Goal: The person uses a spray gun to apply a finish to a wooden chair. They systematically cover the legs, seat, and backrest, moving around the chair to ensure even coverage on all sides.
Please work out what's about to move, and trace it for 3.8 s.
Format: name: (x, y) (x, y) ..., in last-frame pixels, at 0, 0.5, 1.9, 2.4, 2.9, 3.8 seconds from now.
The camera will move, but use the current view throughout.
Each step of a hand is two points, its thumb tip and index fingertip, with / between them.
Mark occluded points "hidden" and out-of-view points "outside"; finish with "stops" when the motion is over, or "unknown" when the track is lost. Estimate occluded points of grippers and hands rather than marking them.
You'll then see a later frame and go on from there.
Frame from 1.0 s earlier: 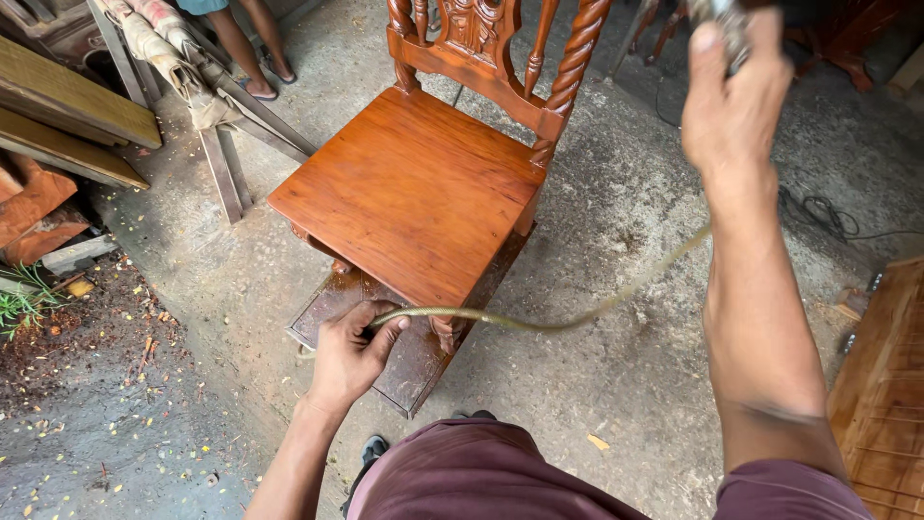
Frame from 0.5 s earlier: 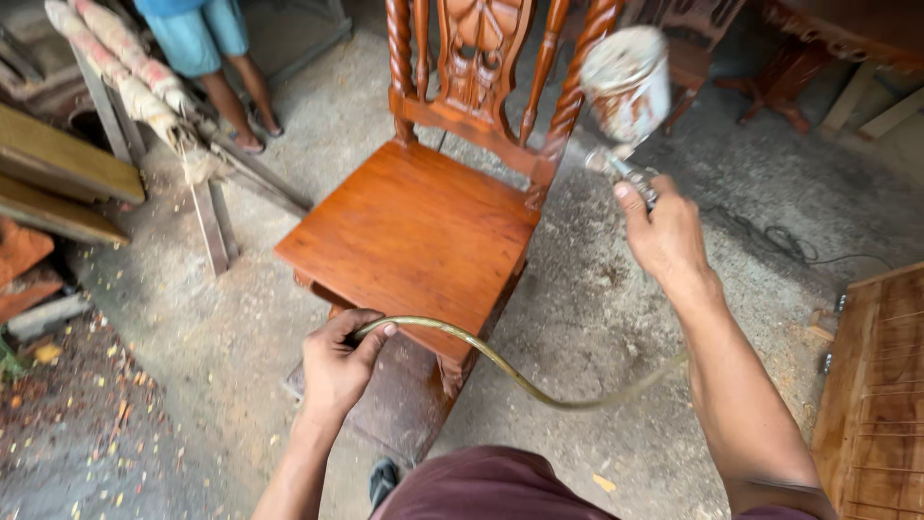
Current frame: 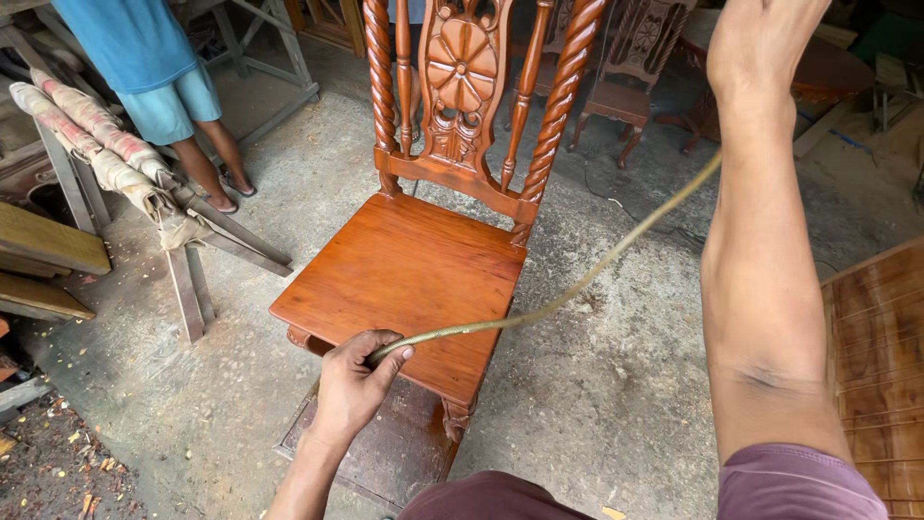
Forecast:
metal spray gun with cup: (607, 118) (633, 65) (629, 8) (490, 87) (430, 8) (373, 119)
yellowish air hose: (534, 315) (563, 381) (519, 336) (465, 366) (404, 319) (368, 367)
left hand: (403, 350)/(393, 343) (425, 360)/(413, 353) (390, 374)/(379, 367) (345, 373)/(333, 366) (302, 371)/(287, 366) (263, 380)/(254, 370)
right hand: outside (643, 97)/(671, 102) (619, 27)/(644, 33) (497, 134)/(526, 140) (435, 29)/(464, 40) (380, 162)/(419, 166)

